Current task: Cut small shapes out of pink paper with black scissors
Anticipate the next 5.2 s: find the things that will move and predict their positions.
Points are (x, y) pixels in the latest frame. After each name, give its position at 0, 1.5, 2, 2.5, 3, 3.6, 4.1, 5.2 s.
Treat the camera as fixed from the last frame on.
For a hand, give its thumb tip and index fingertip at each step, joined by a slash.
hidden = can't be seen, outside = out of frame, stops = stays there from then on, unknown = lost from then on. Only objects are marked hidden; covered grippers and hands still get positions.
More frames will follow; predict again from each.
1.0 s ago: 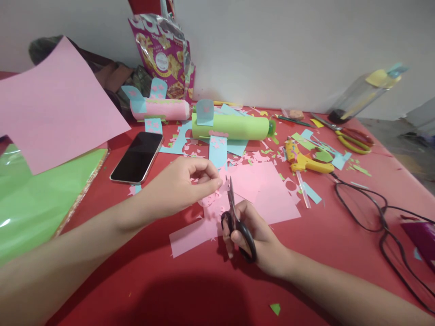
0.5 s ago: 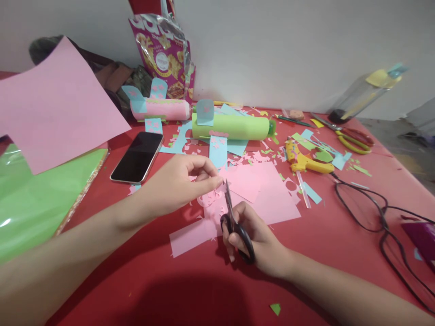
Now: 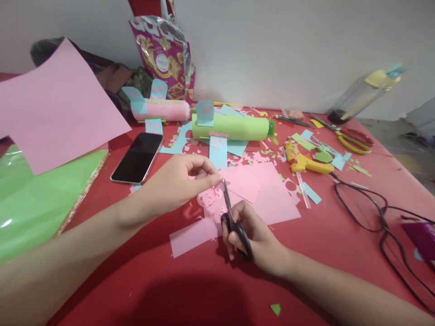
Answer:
black scissors: (232, 220) (243, 204) (238, 209) (237, 209) (239, 209) (238, 209) (238, 210) (234, 212)
small pink paper cutout: (222, 178) (228, 175) (223, 174) (227, 185) (231, 190) (233, 190) (227, 184) (224, 171)
left hand: (223, 176)/(214, 185) (229, 177)/(221, 188) (221, 174)/(219, 184) (222, 185)/(219, 194) (229, 191)/(223, 204) (231, 191)/(223, 205) (224, 183)/(220, 194) (225, 171)/(218, 180)
right hand: (230, 235)/(236, 224) (236, 217)/(244, 208) (237, 220)/(241, 214) (236, 220)/(241, 215) (239, 219)/(242, 215) (238, 220)/(241, 216) (236, 222)/(240, 217) (231, 223)/(239, 217)

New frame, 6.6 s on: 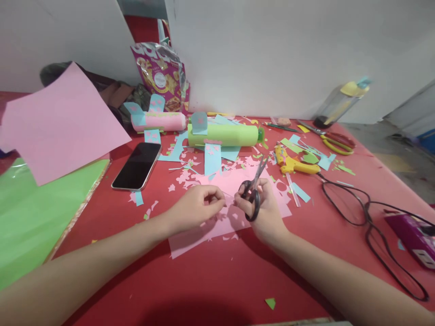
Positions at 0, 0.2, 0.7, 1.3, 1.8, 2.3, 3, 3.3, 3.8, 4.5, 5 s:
black scissors: (253, 187) (256, 183) (246, 192) (242, 195) (236, 202) (231, 208) (229, 213) (230, 213) (227, 214) stops
small pink paper cutout: (227, 202) (227, 200) (228, 207) (226, 211) (214, 182) (215, 188) (219, 193) stops
left hand: (227, 202)/(223, 210) (225, 200)/(222, 207) (222, 207)/(223, 215) (225, 211)/(223, 222) (213, 182)/(208, 194) (213, 187)/(210, 197) (216, 191)/(212, 205) (217, 194)/(214, 208) (216, 198)/(212, 211) (215, 196)/(212, 208) (219, 195)/(212, 208)
right hand: (236, 198)/(254, 189) (240, 193)/(257, 186) (229, 205)/(248, 193) (227, 209)/(244, 194) (233, 207)/(238, 202) (227, 220)/(235, 209) (230, 229)/(234, 217) (232, 231)/(234, 218) (228, 230)/(233, 220) (225, 227)/(231, 220) (223, 228)/(232, 218)

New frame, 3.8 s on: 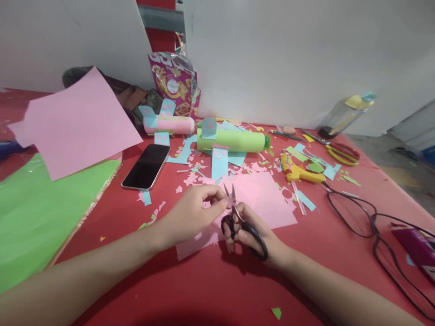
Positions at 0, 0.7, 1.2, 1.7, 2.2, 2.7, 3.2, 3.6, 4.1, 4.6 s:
black scissors: (237, 217) (236, 217) (235, 217) (251, 204) (247, 209) (249, 205) (235, 219) stops
small pink paper cutout: (230, 201) (230, 200) (229, 199) (234, 217) (230, 221) (233, 213) (220, 188) (222, 196) stops
left hand: (226, 201)/(222, 214) (225, 200)/(222, 211) (229, 198)/(222, 210) (227, 216)/(226, 227) (222, 224)/(222, 234) (233, 209)/(228, 220) (219, 187)/(212, 197) (219, 195)/(215, 206) stops
right hand: (240, 233)/(242, 224) (236, 230)/(240, 224) (234, 230)/(241, 222) (239, 216)/(251, 206) (231, 225)/(249, 209) (233, 218)/(250, 206) (239, 236)/(239, 224) stops

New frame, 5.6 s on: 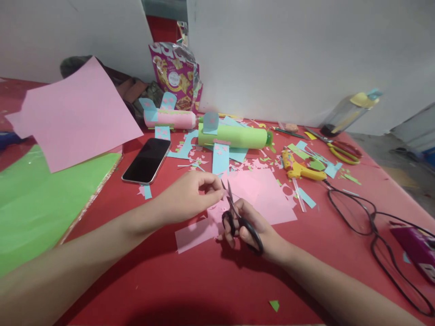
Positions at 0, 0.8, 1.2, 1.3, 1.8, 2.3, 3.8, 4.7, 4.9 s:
black scissors: (235, 214) (238, 213) (237, 213) (237, 213) (236, 211) (248, 204) (236, 213) stops
small pink paper cutout: (226, 193) (229, 194) (230, 194) (230, 194) (230, 194) (231, 221) (227, 189) stops
left hand: (224, 193)/(218, 203) (228, 194)/(221, 204) (229, 194)/(222, 204) (230, 194)/(223, 204) (230, 193)/(225, 204) (224, 225)/(227, 237) (226, 189)/(222, 199) stops
right hand: (243, 231)/(240, 220) (247, 227)/(240, 220) (246, 226)/(239, 221) (246, 225)/(239, 221) (240, 223)/(241, 219) (230, 221)/(247, 207) (242, 229)/(239, 220) (239, 227)/(239, 221) (237, 225)/(239, 222)

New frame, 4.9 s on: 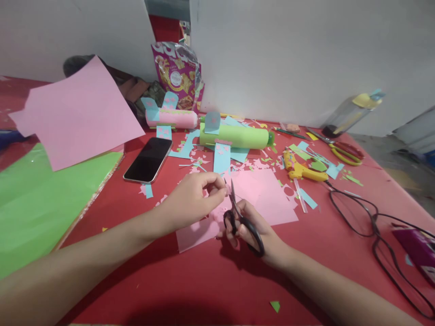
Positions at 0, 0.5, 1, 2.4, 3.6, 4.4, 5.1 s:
black scissors: (237, 214) (235, 214) (236, 214) (237, 214) (254, 204) (251, 202) (236, 215)
small pink paper cutout: (228, 190) (228, 189) (227, 190) (232, 196) (232, 222) (230, 198) (227, 192)
left hand: (226, 190)/(223, 200) (227, 189)/(221, 199) (226, 188)/(220, 199) (232, 196)/(227, 206) (228, 226)/(231, 238) (229, 199)/(224, 210) (227, 192)/(221, 202)
right hand: (239, 225)/(241, 222) (240, 229)/(242, 222) (243, 229)/(242, 222) (241, 227)/(241, 223) (235, 217)/(251, 208) (240, 213)/(250, 207) (240, 230)/(241, 221)

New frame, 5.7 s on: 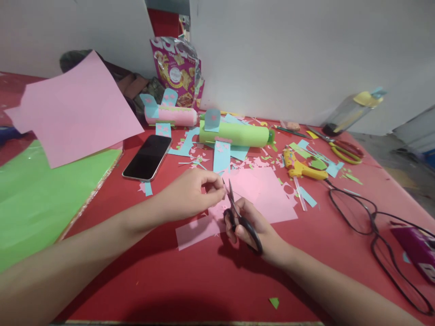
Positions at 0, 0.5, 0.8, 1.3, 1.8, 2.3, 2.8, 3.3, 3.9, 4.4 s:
black scissors: (235, 213) (235, 215) (235, 214) (237, 211) (237, 210) (238, 208) (254, 203) (255, 202) (236, 209) (235, 213)
small pink paper cutout: (226, 190) (225, 190) (225, 189) (230, 193) (231, 193) (232, 196) (232, 220) (237, 213) (226, 180) (226, 188)
left hand: (223, 192)/(218, 202) (221, 192)/(217, 201) (223, 193)/(217, 201) (229, 194)/(222, 204) (229, 194)/(223, 204) (230, 196)/(225, 205) (226, 222)/(228, 235) (236, 213)/(228, 224) (227, 179)/(220, 188) (224, 187)/(218, 195)
right hand: (237, 228)/(239, 219) (234, 229)/(240, 219) (236, 229)/(240, 219) (240, 223)/(240, 219) (238, 224)/(240, 220) (238, 221)/(244, 213) (233, 216)/(251, 205) (235, 214)/(252, 204) (242, 232)/(240, 215) (245, 238)/(241, 220)

